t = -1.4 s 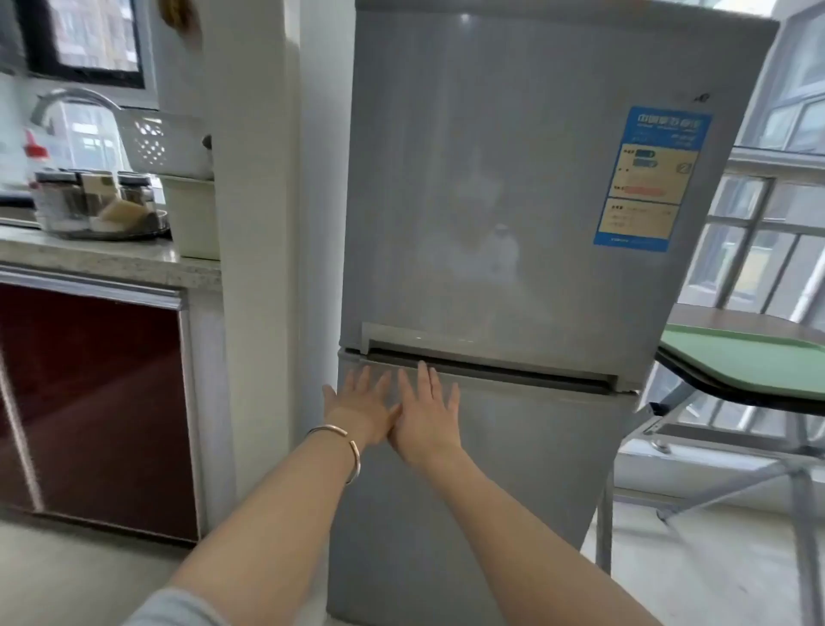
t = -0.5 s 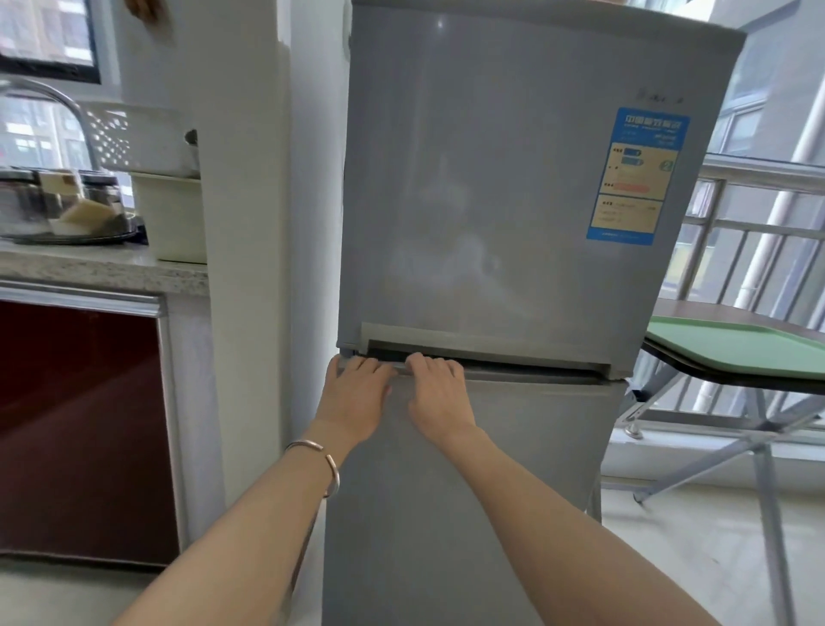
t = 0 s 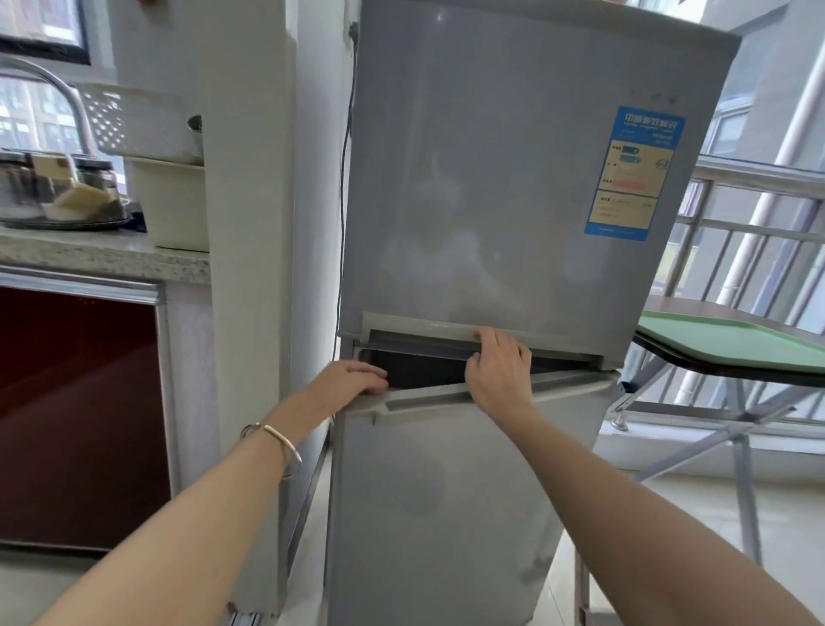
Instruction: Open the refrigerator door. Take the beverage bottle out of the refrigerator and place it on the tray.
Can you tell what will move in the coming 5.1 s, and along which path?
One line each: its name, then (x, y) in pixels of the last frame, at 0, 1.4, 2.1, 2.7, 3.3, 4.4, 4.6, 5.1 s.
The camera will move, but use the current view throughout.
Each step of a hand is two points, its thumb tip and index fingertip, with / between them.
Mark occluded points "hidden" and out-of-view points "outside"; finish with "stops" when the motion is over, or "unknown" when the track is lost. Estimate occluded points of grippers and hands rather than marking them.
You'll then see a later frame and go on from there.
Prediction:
gray lower refrigerator door: (458, 523) outside (704, 561) stops
water bottle with green cap and green label: hidden (533, 417) (533, 417) (533, 417) (500, 414) (526, 442) (560, 423) (718, 293)
left hand: (385, 382)/(393, 378) (712, 547)/(704, 428) (749, 491)/(737, 419) (504, 413)/(497, 422) (486, 440)/(483, 437) (528, 465)/(511, 431) (553, 441)/(538, 413) (724, 292)/(705, 287)
right hand: (480, 358)/(477, 338) (727, 477)/(762, 478) (809, 496)/outside (530, 437)/(524, 426) (492, 442)/(503, 434) (530, 418)/(531, 394) (551, 379)/(552, 356) (757, 290)/(729, 284)

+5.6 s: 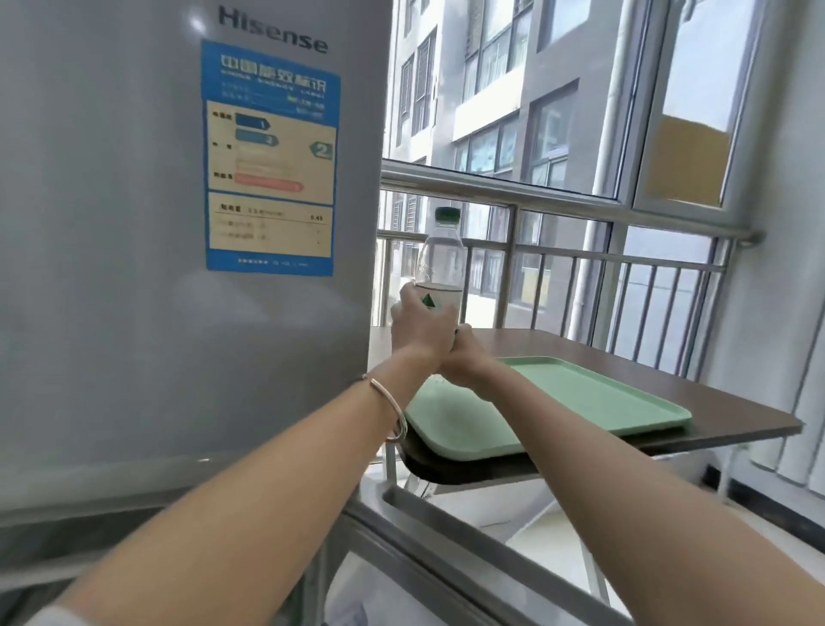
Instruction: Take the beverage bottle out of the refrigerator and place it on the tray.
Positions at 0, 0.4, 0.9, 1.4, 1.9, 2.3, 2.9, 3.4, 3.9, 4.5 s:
water bottle with green cap and green label: (440, 287) (423, 296) (422, 313) stops
water bottle with red cap and red label: (168, 569) (168, 569) (168, 569) (168, 569) (186, 552) (191, 602) outside (397, 379) (536, 296) (470, 306)
left hand: (449, 305)/(415, 283) (435, 319)/(411, 300) (334, 422)/(331, 437) outside outside/(167, 570) outside/(196, 555) outside (460, 354)/(405, 356) (515, 332)/(509, 344) (476, 334)/(472, 355)
right hand: (413, 365)/(434, 344) (415, 359)/(429, 349) (336, 448)/(346, 462) outside (178, 591)/(205, 579) outside outside/(238, 541) (350, 523)/(364, 442) (491, 356)/(505, 343) (458, 359)/(474, 342)

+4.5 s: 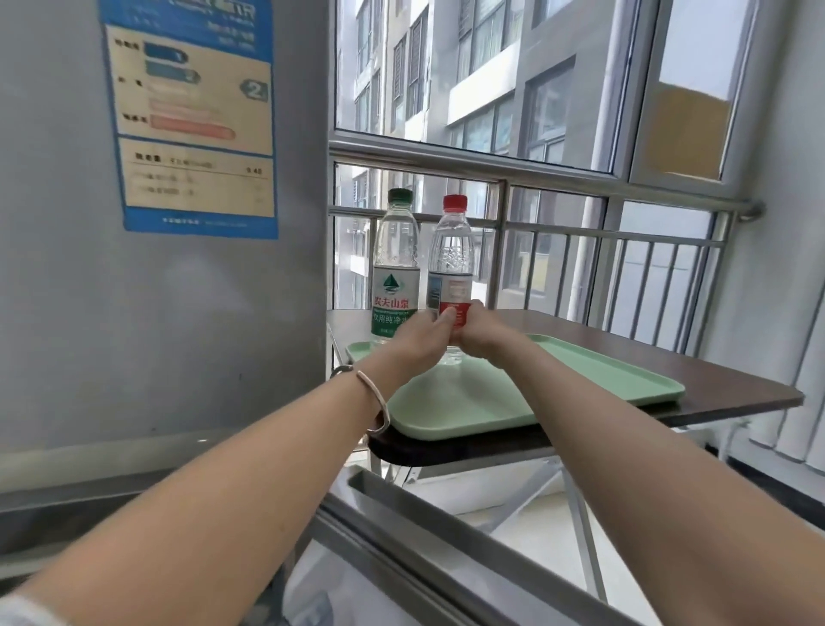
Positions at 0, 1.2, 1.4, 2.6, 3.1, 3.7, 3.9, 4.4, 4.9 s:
square clear bottle with yellowish label: (116, 574) (116, 574) (118, 577) outside (135, 584) (450, 284) (516, 273) (508, 297) (501, 295)
left hand: (453, 307)/(452, 330) outside outside outside (126, 527)/(131, 472) (507, 125)/(411, 114) (489, 226)/(465, 250) (488, 293)/(485, 321) (479, 270)/(477, 312)
right hand: (437, 335)/(456, 319) outside outside outside/(129, 572) outside (434, 365)/(447, 319) (477, 323)/(522, 304) (482, 322)/(521, 318) (505, 301)/(526, 300)

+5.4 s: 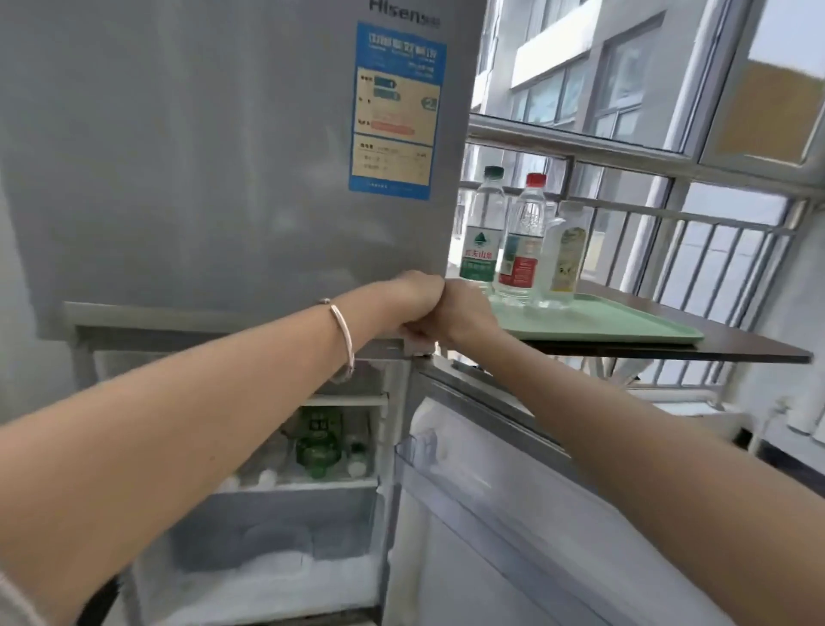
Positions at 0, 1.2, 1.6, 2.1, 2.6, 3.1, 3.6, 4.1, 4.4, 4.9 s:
unlabeled clear bottle with green cap: hidden (220, 434) (192, 436) (336, 390) (554, 226) (620, 247) (602, 250) stops
left hand: (437, 289)/(446, 316) (229, 448)/(201, 422) (212, 455)/(211, 454) (356, 312)/(340, 318) (599, 143)/(553, 138) (606, 270)/(607, 275) (597, 283)/(593, 287) (562, 274)/(558, 286) (459, 309)/(454, 321) (312, 440)/(310, 451)
right hand: (414, 318)/(430, 324) (262, 468)/(284, 446) (255, 490)/(264, 460) (338, 446)/(328, 384) (531, 267)/(526, 267) (596, 267)/(636, 263) (591, 284)/(608, 280) (556, 279)/(565, 284) (444, 323)/(454, 329) (327, 451)/(334, 457)

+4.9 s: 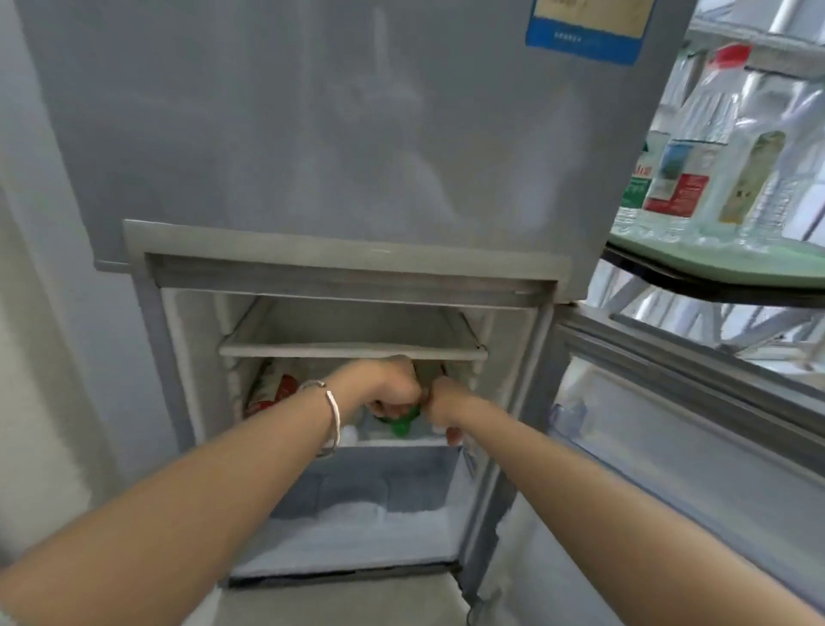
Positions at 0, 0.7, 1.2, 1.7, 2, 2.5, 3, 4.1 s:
clear bottle with white cap and green neck band: (434, 377) (431, 397) (433, 410) (500, 413) (665, 266) (804, 79) (659, 159) (660, 156)
left hand: (412, 400)/(412, 414) (384, 411)/(389, 416) (424, 428)/(423, 405) (501, 429)/(531, 392) (731, 277)/(698, 245) outside/(820, 1) (671, 168)/(651, 164) (389, 409)/(389, 420)
right hand: (424, 412)/(430, 417) (426, 425)/(447, 401) (429, 386)/(438, 367) (494, 304)/(509, 266) (768, 252)/(762, 190) (733, 167)/(818, 96) (626, 227)/(671, 183) (410, 428)/(417, 436)

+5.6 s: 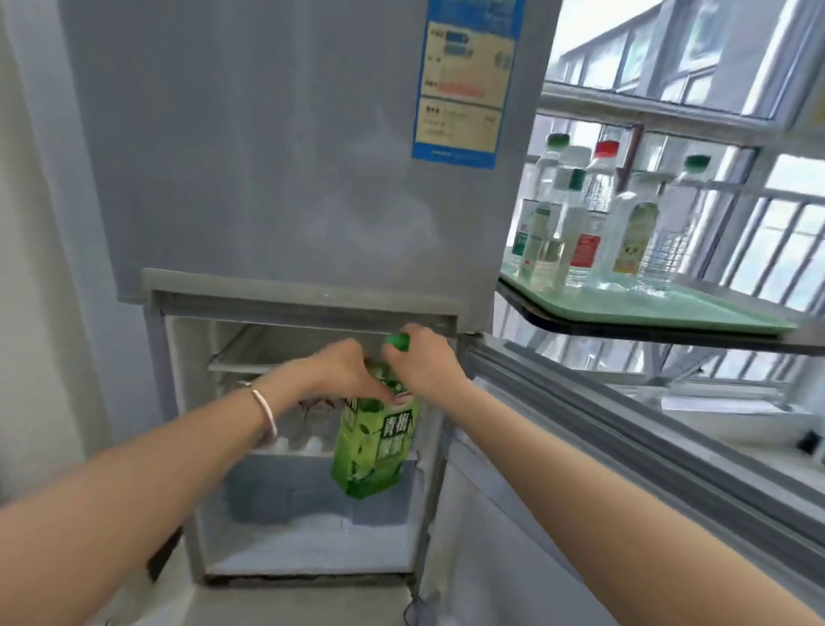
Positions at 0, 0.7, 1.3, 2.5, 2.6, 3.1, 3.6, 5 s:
large green plum tea bottle: (376, 428) (628, 186) (614, 230) (546, 270) stops
clear bottle with white cap and red-white label: (319, 421) (319, 421) (319, 421) (319, 421) (319, 421) (316, 419) (337, 421) (683, 230)
left hand: (403, 404)/(379, 389) (686, 124)/(646, 104) (606, 258)/(603, 268) (324, 404)/(329, 407) (310, 417)/(319, 418) (288, 438)/(297, 426) (359, 433)/(340, 391) (681, 266)/(670, 264)
right hand: (386, 346)/(396, 345) (563, 271)/(656, 211) (577, 283)/(631, 258) (331, 413)/(338, 414) (318, 427)/(321, 432) (310, 439)/(332, 431) (342, 376)/(350, 369) (664, 277)/(678, 270)

